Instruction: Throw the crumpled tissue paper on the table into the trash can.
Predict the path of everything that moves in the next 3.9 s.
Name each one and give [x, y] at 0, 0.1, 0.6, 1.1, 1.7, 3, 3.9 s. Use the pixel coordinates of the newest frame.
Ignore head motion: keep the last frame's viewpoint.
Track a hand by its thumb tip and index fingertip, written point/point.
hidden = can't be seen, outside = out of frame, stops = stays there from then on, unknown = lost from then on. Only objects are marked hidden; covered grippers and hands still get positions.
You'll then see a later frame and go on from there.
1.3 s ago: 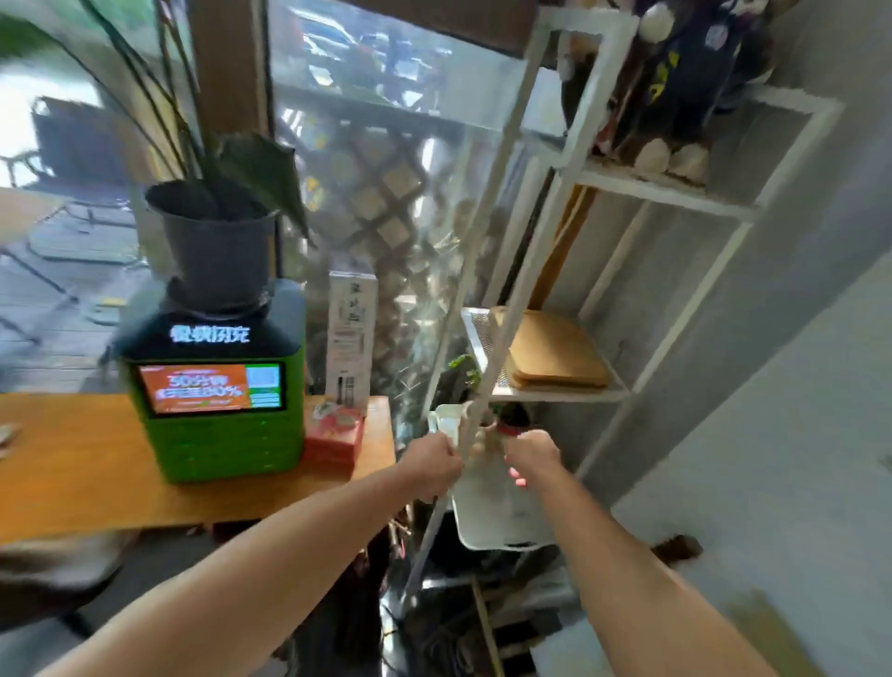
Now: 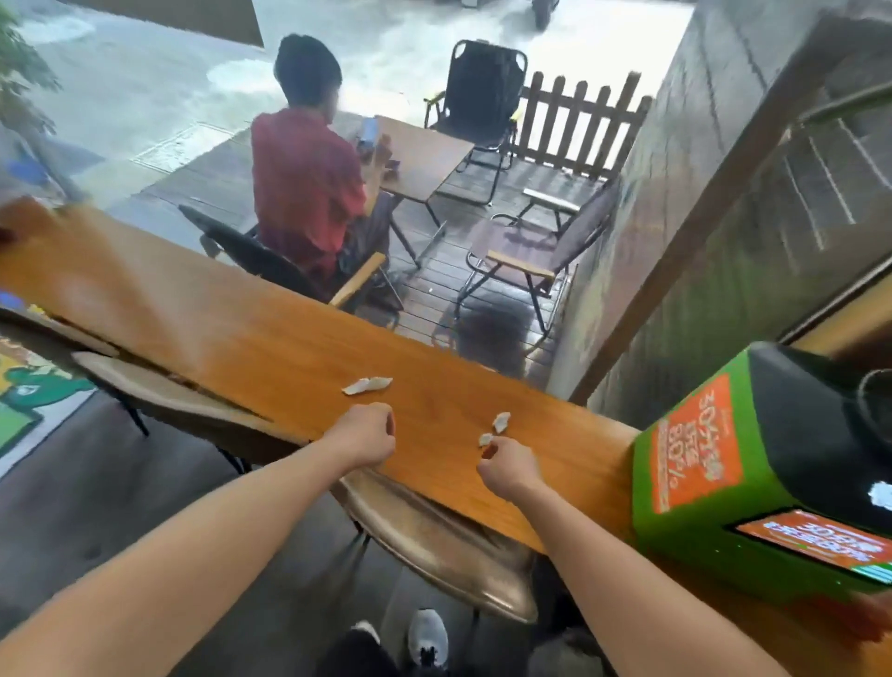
left hand: [390, 435]/[393, 436] [378, 425]/[383, 425] [360, 425]/[379, 413] [364, 425]/[372, 428] [366, 387]/[369, 390] [479, 425]/[467, 417] outside
right hand: [485, 460]/[482, 457] [480, 450]/[477, 444] [470, 447]/[471, 434] [469, 455]/[465, 447] [484, 429]/[472, 429] [516, 458]/[529, 465] outside

